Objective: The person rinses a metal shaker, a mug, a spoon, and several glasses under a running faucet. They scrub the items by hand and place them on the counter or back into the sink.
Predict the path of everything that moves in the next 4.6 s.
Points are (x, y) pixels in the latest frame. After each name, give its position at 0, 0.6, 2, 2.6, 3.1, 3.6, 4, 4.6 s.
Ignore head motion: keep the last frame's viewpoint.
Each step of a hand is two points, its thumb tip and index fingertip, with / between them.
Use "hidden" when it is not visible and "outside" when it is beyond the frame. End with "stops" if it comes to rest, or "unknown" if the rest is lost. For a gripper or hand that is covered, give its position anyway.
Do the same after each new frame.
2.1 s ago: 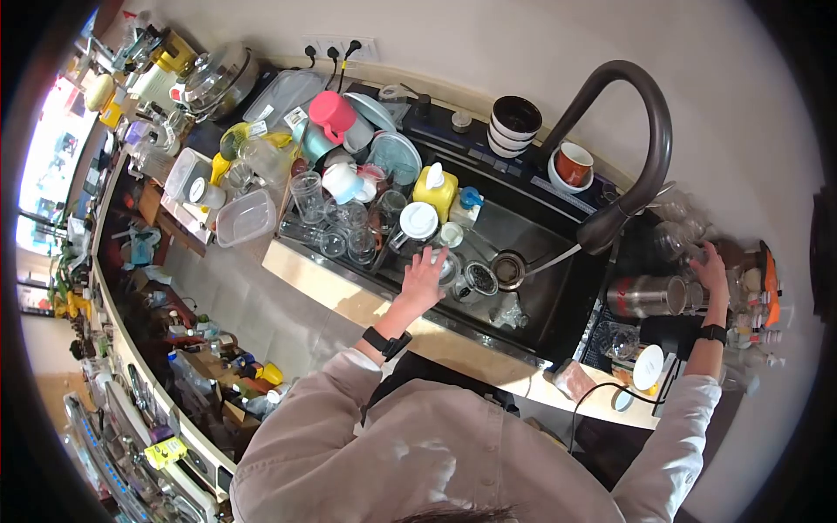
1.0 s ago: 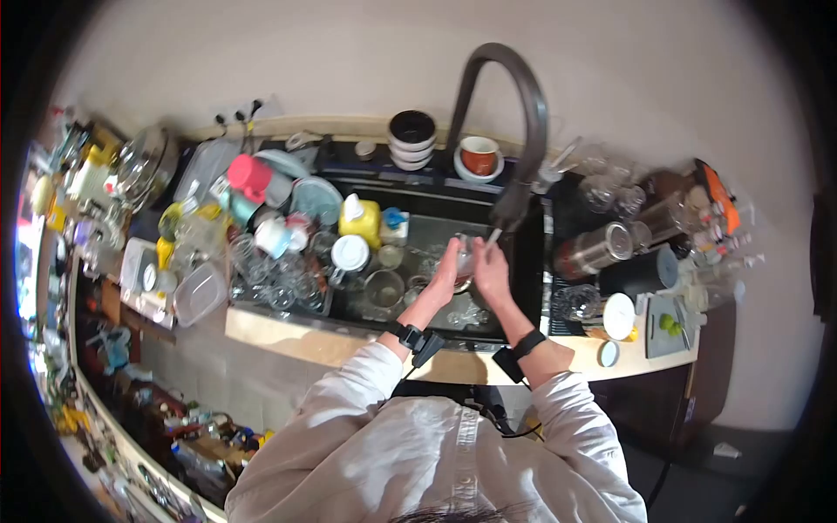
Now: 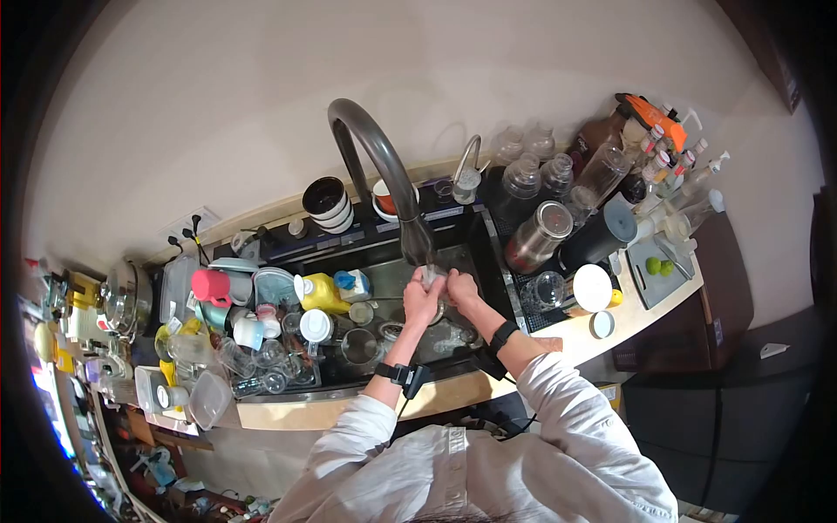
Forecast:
clear plastic cup: (435, 278) (424, 276) (432, 290) (431, 292) (421, 290) (433, 300) (424, 282) (436, 287)
left hand: (439, 277)/(427, 270) (422, 286)/(416, 271) (414, 275)/(429, 281) (413, 281)/(435, 279) (402, 284)/(423, 279) (413, 286)/(441, 288) (405, 273)/(419, 271) (443, 302)/(422, 272)
right hand: (451, 271)/(446, 282) (424, 270)/(431, 267) (444, 283)/(449, 278) (428, 296)/(431, 285) (426, 299)/(428, 296) (422, 286)/(443, 283) (438, 295)/(443, 278) (433, 295)/(437, 275)

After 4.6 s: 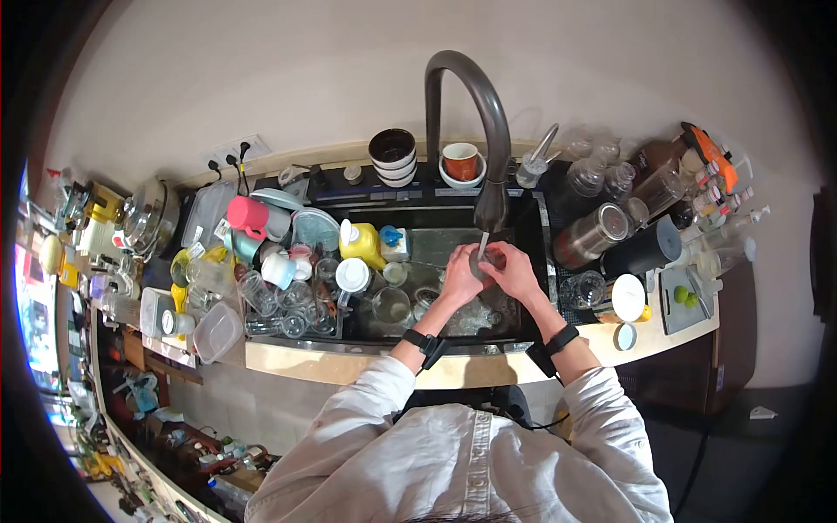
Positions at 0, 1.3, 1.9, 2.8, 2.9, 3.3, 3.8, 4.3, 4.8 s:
clear plastic cup: (481, 263) (596, 179) (590, 171) stops
metal shaker tin: (391, 306) (391, 306) (390, 308) (472, 249) (489, 267) (485, 260) (467, 266) (477, 256) (469, 263)
left hand: (489, 278)/(475, 243) (415, 311)/(408, 282) (403, 323)/(396, 288) (488, 268)/(460, 221) (488, 254)/(457, 223) (477, 234)/(473, 241) (451, 238)/(474, 249) (482, 258)/(465, 253) (451, 272)/(465, 270)
right hand: (482, 268)/(490, 249) (611, 185)/(621, 163) (602, 162)/(608, 143) (500, 239)/(486, 238) (499, 250)/(499, 243) (484, 256)/(507, 241) (465, 236)/(477, 228) (477, 218)/(493, 227) (461, 246)/(477, 252)

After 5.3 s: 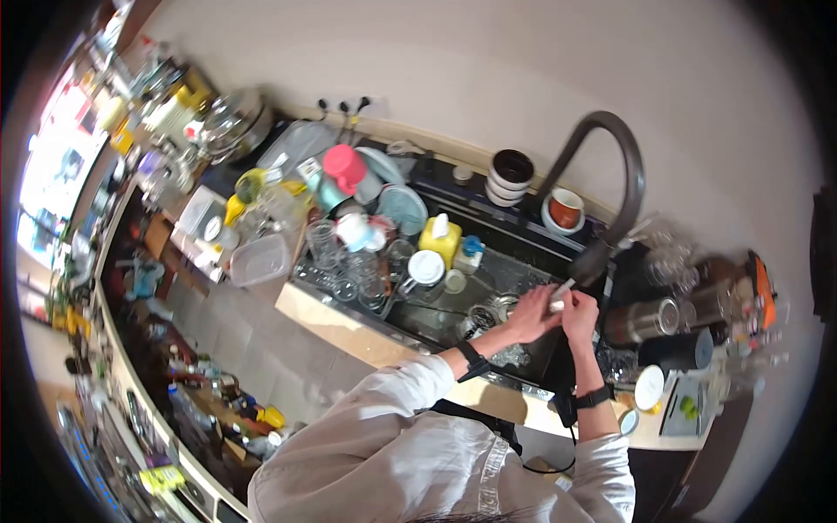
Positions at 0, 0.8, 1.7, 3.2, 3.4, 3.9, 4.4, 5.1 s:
metal shaker tin: (556, 305) hidden (554, 300) (536, 307) (540, 308) (541, 310) (544, 304) (555, 295)
left hand: (560, 317)/(555, 285) (556, 324)/(558, 273) (553, 290)/(539, 274) (527, 280)/(547, 289) (527, 283)/(546, 292) (527, 286)/(545, 295) (556, 292)/(537, 295) (557, 318)/(548, 270)
right hand: (567, 290)/(566, 296) (547, 295)/(544, 289) (557, 317)/(563, 304) (534, 304)/(532, 289) (534, 317)/(536, 295) (555, 295)/(538, 296) (559, 296)/(552, 297) (542, 313)/(569, 287)

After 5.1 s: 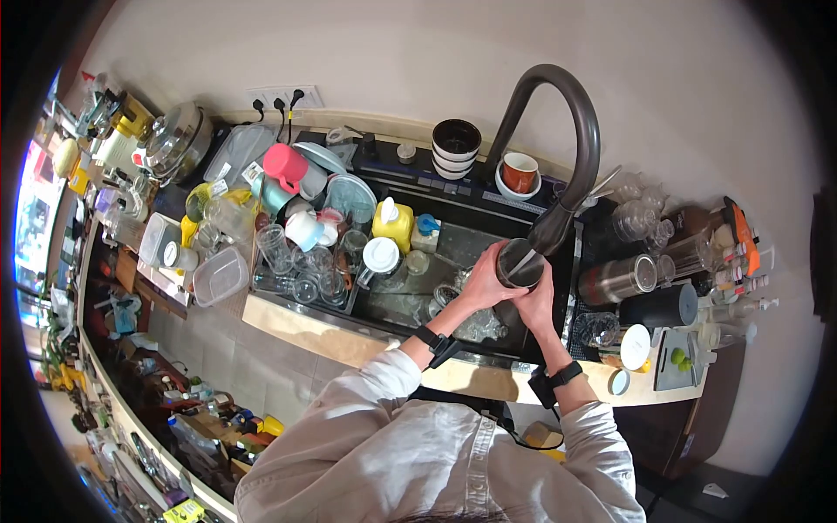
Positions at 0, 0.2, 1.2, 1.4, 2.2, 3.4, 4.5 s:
metal shaker tin: (519, 265) (516, 269) (508, 287) (507, 294) (500, 276) (519, 297) (418, 308)
left hand: (525, 289)/(509, 241) (521, 294)/(510, 245) (506, 257)/(503, 262) (503, 259)/(504, 269) (480, 274)/(496, 288) (510, 321)/(496, 298) (213, 301)/(229, 313)
right hand: (508, 286)/(534, 255) (510, 289)/(537, 255) (506, 295)/(507, 298) (509, 292)/(516, 294) (497, 274)/(519, 254) (516, 300)/(537, 282) (432, 302)/(461, 295)

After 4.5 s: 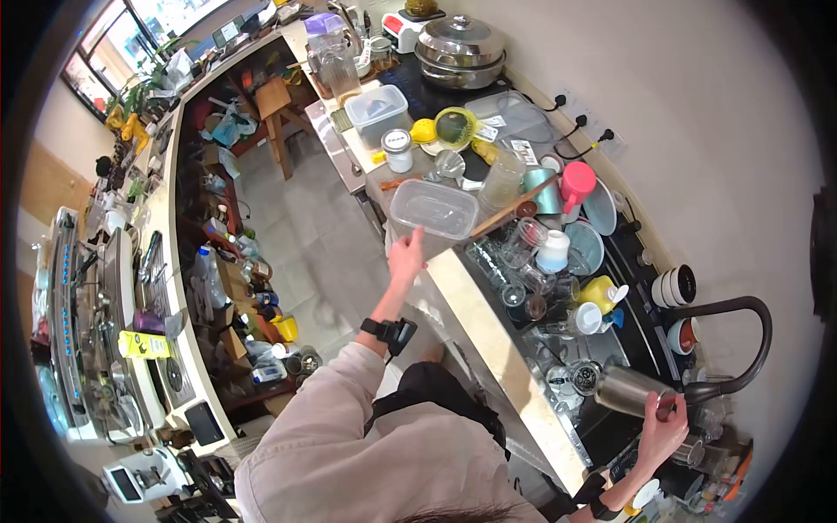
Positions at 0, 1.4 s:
metal shaker tin: (634, 394) (459, 191)
clear rectangular plastic container: (434, 209) (406, 189)
right hand: (653, 398)/(665, 404) (502, 227)/(520, 205)

